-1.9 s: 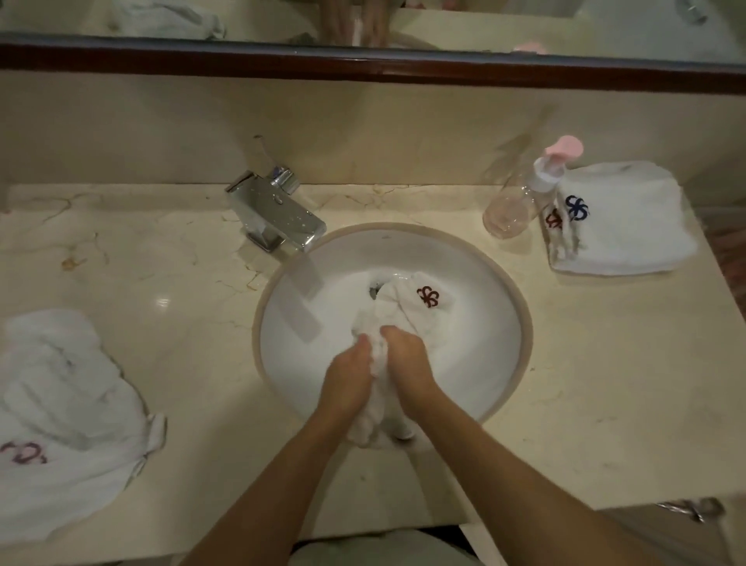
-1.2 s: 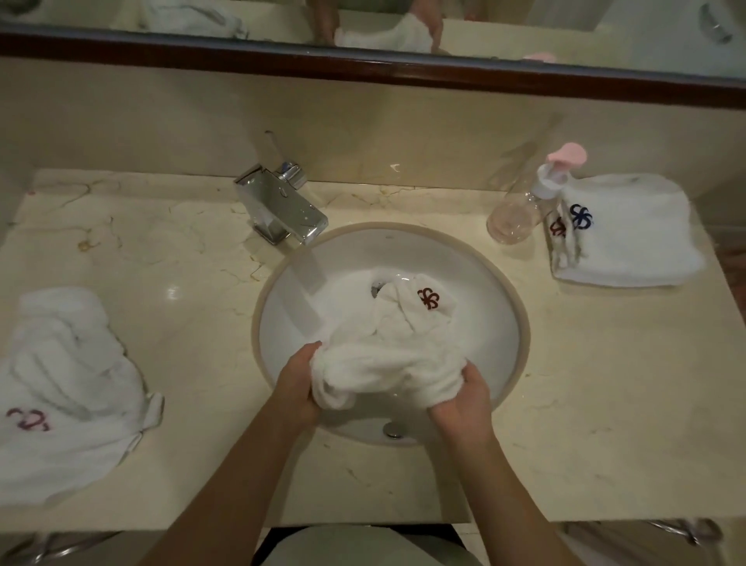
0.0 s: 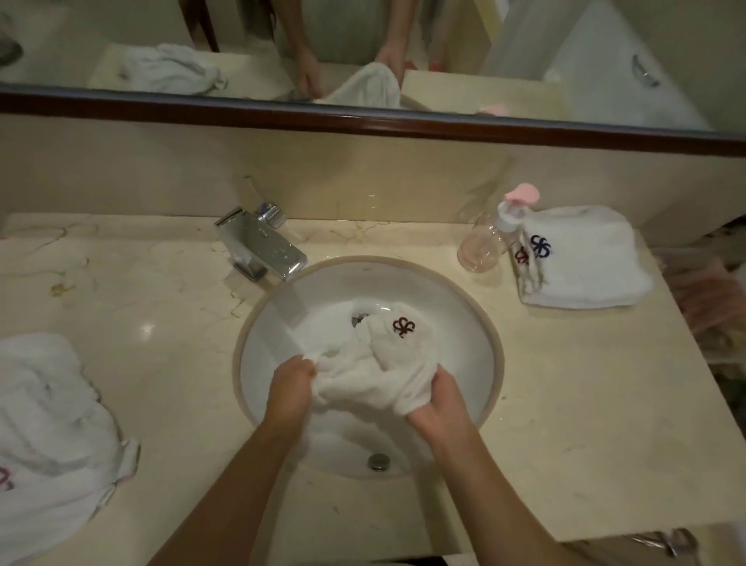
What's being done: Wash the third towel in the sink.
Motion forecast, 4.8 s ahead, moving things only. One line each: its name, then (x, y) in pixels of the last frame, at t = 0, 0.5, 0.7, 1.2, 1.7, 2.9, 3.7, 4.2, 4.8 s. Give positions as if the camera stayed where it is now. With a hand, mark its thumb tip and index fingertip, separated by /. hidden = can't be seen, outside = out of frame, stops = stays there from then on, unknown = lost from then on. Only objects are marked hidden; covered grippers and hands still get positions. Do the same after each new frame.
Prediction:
white towel with dark red flower logo: (375, 368) (362, 378) (342, 385) (365, 369) (370, 398) (367, 395) (348, 396) (381, 371) (358, 409)
left hand: (312, 366)/(331, 366) (349, 323)/(367, 342) (321, 308)/(350, 342) (352, 348)/(363, 391) (337, 366)/(366, 393) (332, 391)/(345, 389) (326, 319)/(348, 342) (366, 337)/(378, 351) (344, 364)/(363, 372)
right hand: (409, 356)/(378, 350) (374, 337)/(358, 348) (346, 334)/(328, 352) (381, 331)/(367, 344) (389, 377)/(366, 382) (417, 366)/(385, 366) (349, 334)/(336, 349) (388, 300)/(378, 308) (365, 357)/(356, 372)

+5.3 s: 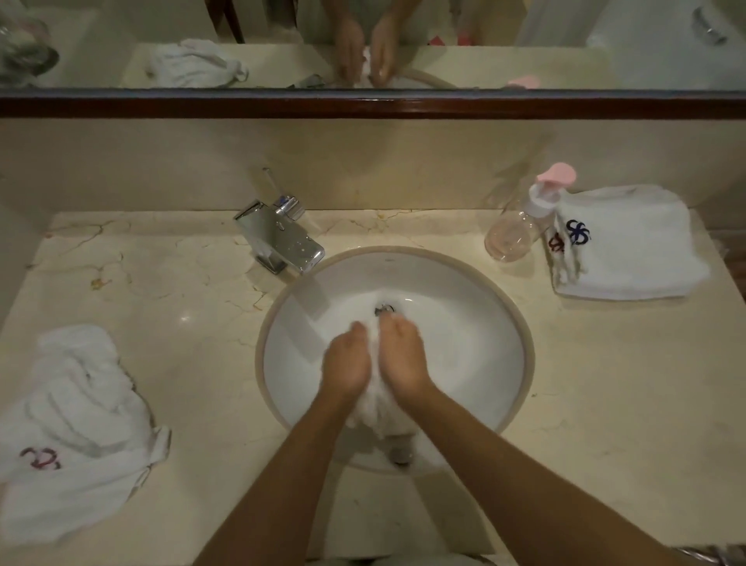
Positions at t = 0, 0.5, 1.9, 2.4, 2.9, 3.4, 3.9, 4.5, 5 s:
white towel with dark red flower logo: (375, 391) (402, 378) (370, 400) (382, 388) (377, 398) (397, 361) (377, 361) (380, 390) (381, 359)
left hand: (356, 319)/(376, 336) (388, 341)/(402, 356) (348, 326)/(361, 340) (339, 358)/(363, 361) (363, 319)/(384, 342) (382, 354)/(387, 367) (375, 340)/(388, 355) (363, 321)/(378, 343) (344, 322)/(344, 346)
right hand: (389, 316)/(372, 334) (417, 314)/(399, 325) (362, 339)/(352, 356) (427, 350)/(409, 346) (387, 321)/(377, 343) (416, 312)/(400, 313) (392, 324)/(387, 338) (391, 310)/(379, 323) (444, 303)/(431, 303)

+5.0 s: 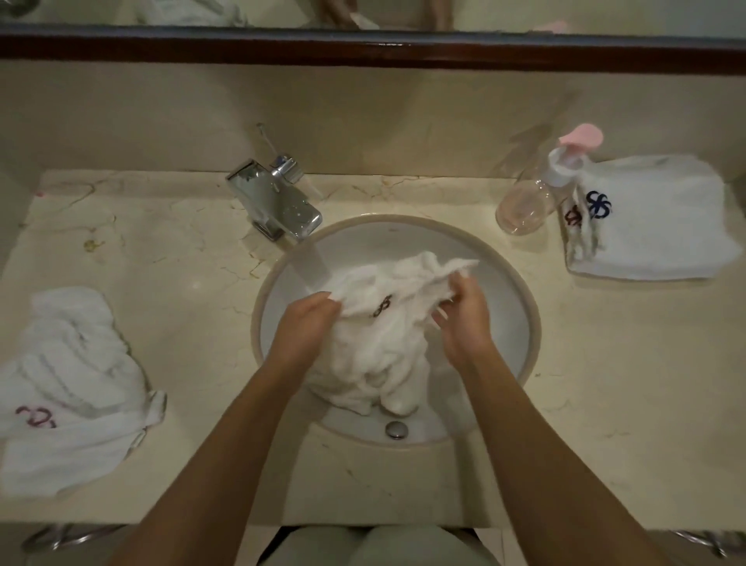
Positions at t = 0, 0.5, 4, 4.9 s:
white towel with dark red flower logo: (379, 333) (386, 375) (381, 350) (350, 377)
left hand: (341, 293)/(341, 318) (334, 368)/(318, 361) (359, 328)/(366, 351) (326, 293)/(346, 312)
right hand: (449, 277)/(434, 277) (447, 376)/(458, 368) (396, 295)/(383, 308) (356, 300)/(353, 320)

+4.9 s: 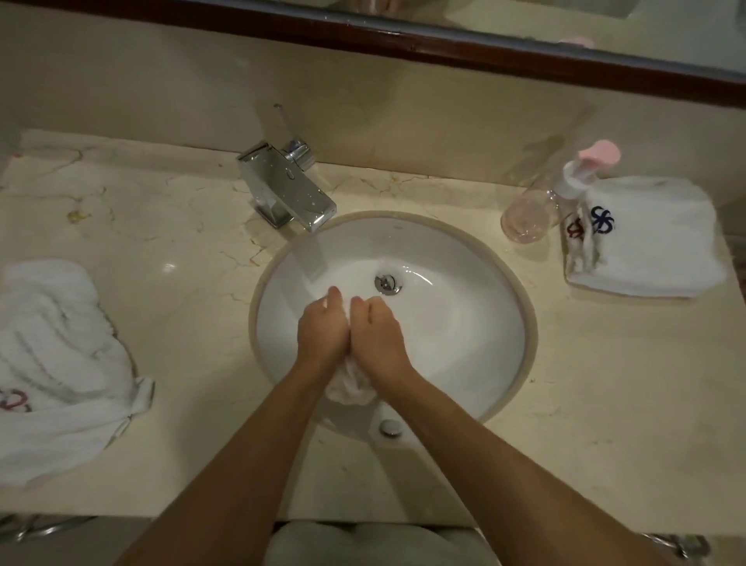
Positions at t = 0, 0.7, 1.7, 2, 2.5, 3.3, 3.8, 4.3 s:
white towel with dark red flower logo: (351, 373) (383, 356) (378, 362) (397, 333) (369, 386) (378, 348) (389, 335) (371, 344)
left hand: (332, 286)/(349, 307) (340, 369)/(348, 351) (361, 307)/(369, 315) (361, 329)/(365, 346) (356, 316)/(374, 333) (324, 287)/(332, 302) (380, 275)/(395, 296) (339, 290)/(351, 309)
right hand: (363, 295)/(357, 315) (439, 341)/(435, 338) (382, 295)/(371, 319) (469, 283)/(425, 284) (391, 342)/(372, 343) (429, 306)/(408, 319) (407, 265)/(398, 285) (409, 307)/(374, 306)

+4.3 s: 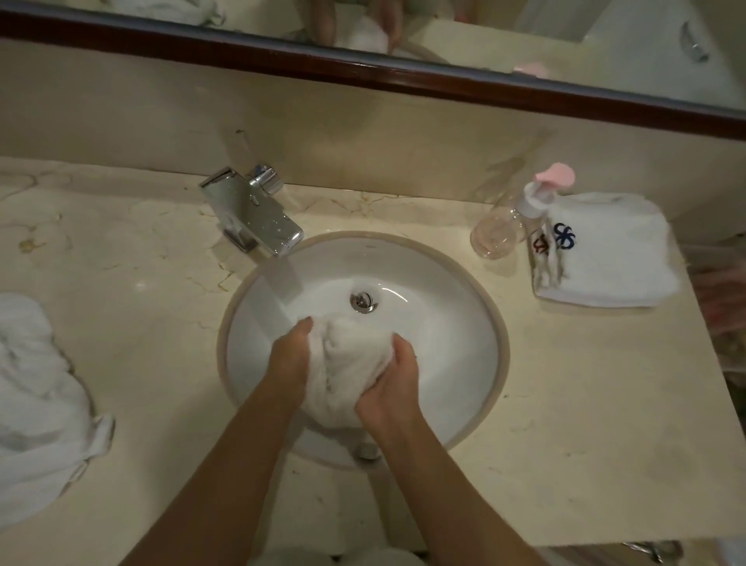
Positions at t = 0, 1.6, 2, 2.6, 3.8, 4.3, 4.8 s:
white towel with dark red flower logo: (344, 368) (373, 365) (354, 388) (335, 372) (359, 381) (320, 394) (364, 367)
left hand: (310, 314)/(324, 332) (362, 329)/(375, 340) (324, 351)/(354, 361) (306, 318)/(325, 336) (342, 344)/(367, 363) (312, 304)/(325, 327) (306, 349)/(338, 341)
right hand: (380, 330)/(346, 330) (381, 301)/(371, 310) (398, 370)/(376, 361) (339, 337)/(337, 357) (374, 322)/(362, 342) (330, 318)/(320, 341) (431, 326)/(416, 322)

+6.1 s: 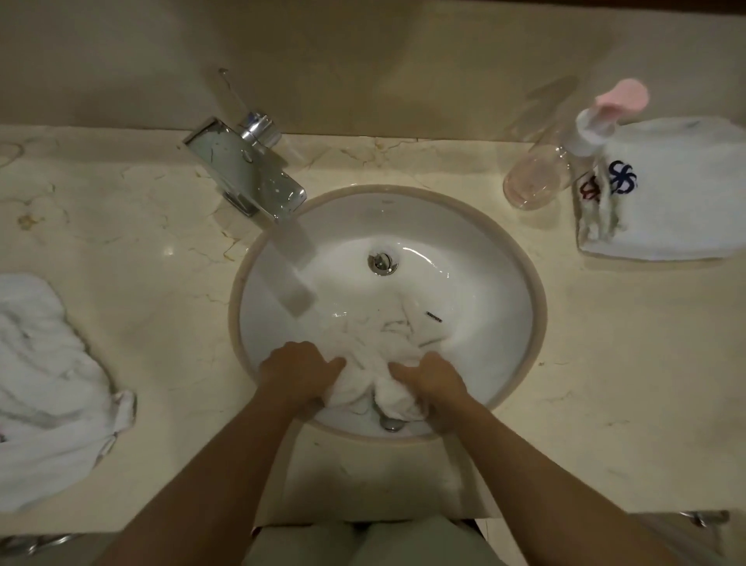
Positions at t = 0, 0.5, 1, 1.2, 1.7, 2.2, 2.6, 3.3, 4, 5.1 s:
white towel with dark red flower logo: (375, 356) (353, 306) (371, 348) (349, 341) (386, 315) (375, 346) (375, 324) (364, 337) (377, 340) (369, 381)
left hand: (343, 352)/(304, 355) (312, 299)/(302, 288) (362, 309)/(370, 300) (329, 290)/(354, 308) (384, 314)/(401, 328) (359, 295)/(368, 319) (355, 294)/(353, 309) (328, 301)/(339, 295) (354, 305)/(365, 309) (361, 306)/(367, 323)
right hand: (384, 362)/(411, 370) (390, 287)/(410, 276) (384, 289)/(360, 302) (351, 290)/(347, 323) (419, 272)/(407, 281) (387, 312)/(378, 329) (391, 264)/(385, 288) (392, 297)/(377, 308) (377, 288)/(362, 301) (375, 330)/(372, 346)

